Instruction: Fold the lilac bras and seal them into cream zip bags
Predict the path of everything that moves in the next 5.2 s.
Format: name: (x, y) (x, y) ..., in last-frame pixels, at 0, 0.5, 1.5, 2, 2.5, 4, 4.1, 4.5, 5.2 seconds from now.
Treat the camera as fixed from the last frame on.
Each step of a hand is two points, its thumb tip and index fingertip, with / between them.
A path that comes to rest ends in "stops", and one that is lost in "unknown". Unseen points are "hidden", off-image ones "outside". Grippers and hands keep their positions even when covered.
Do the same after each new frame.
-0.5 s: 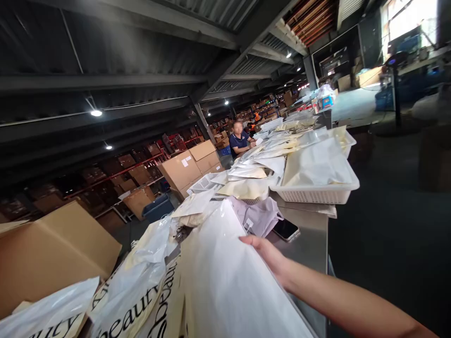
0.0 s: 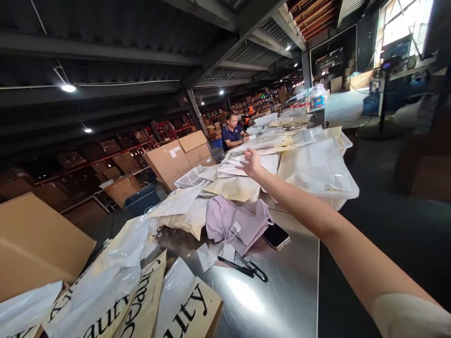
right hand: (247, 149)/(244, 153) outside outside outside unknown

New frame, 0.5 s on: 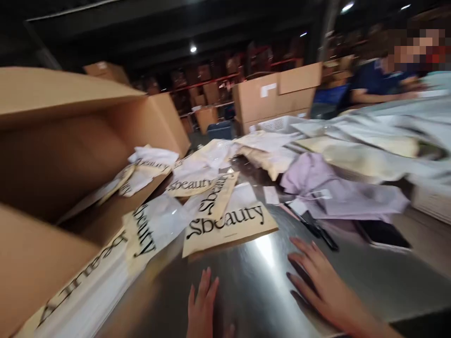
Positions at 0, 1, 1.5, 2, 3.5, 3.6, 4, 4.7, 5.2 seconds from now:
cream zip bag with lilac bra and barcode label: (155, 225) (134, 230) (124, 286) (212, 327) (234, 294) (231, 291) (233, 287) (205, 288) (192, 294)
left hand: (223, 312)/(223, 279) (148, 226)/(153, 220) (21, 222)/(32, 207) (264, 242)/(266, 244) outside outside outside (163, 331)/(166, 298) outside
right hand: (290, 274)/(285, 259) (282, 289)/(279, 270) (285, 302)/(284, 258) outside (259, 261)/(254, 243) (256, 256)/(249, 237) (254, 253)/(247, 236) (253, 307)/(250, 300) outside

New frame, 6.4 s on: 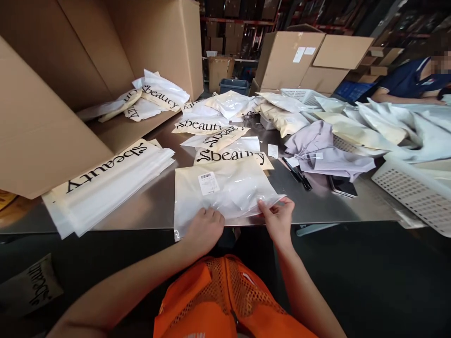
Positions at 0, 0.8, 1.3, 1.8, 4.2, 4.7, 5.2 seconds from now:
cream zip bag with lilac bra and barcode label: (224, 192) (239, 183) (242, 185) (244, 187) (216, 174) (210, 178) (207, 183)
left hand: (217, 221)/(219, 220) (221, 168)/(210, 175) (219, 171)/(223, 169) (236, 171)/(250, 168) unknown
right hand: (258, 199)/(277, 200) (228, 191)/(219, 187) (287, 197)/(288, 195) (294, 209)/(287, 214) (205, 195)/(208, 191) (209, 199)/(208, 195) unknown

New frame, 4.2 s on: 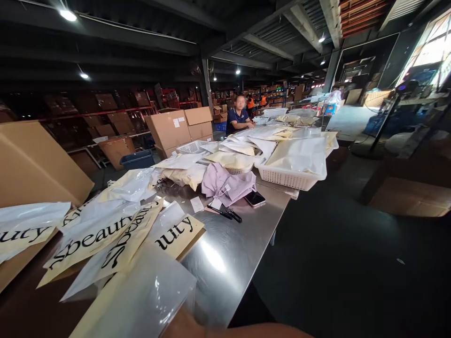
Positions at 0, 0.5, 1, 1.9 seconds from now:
cream zip bag with lilac bra and barcode label: (141, 299) (133, 316) outside outside

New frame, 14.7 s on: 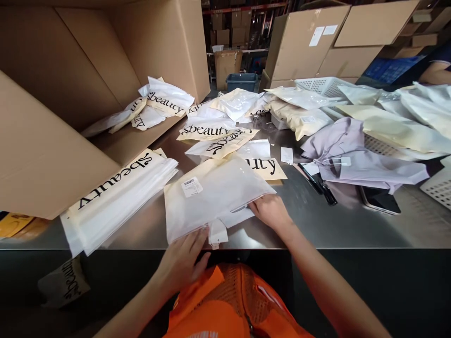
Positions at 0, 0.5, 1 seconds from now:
cream zip bag with lilac bra and barcode label: (215, 199) (209, 183) (205, 210)
left hand: (206, 250)/(213, 228) (155, 166)/(158, 165) (312, 103)/(368, 69)
right hand: (250, 199)/(253, 205) (275, 144)/(280, 142) unknown

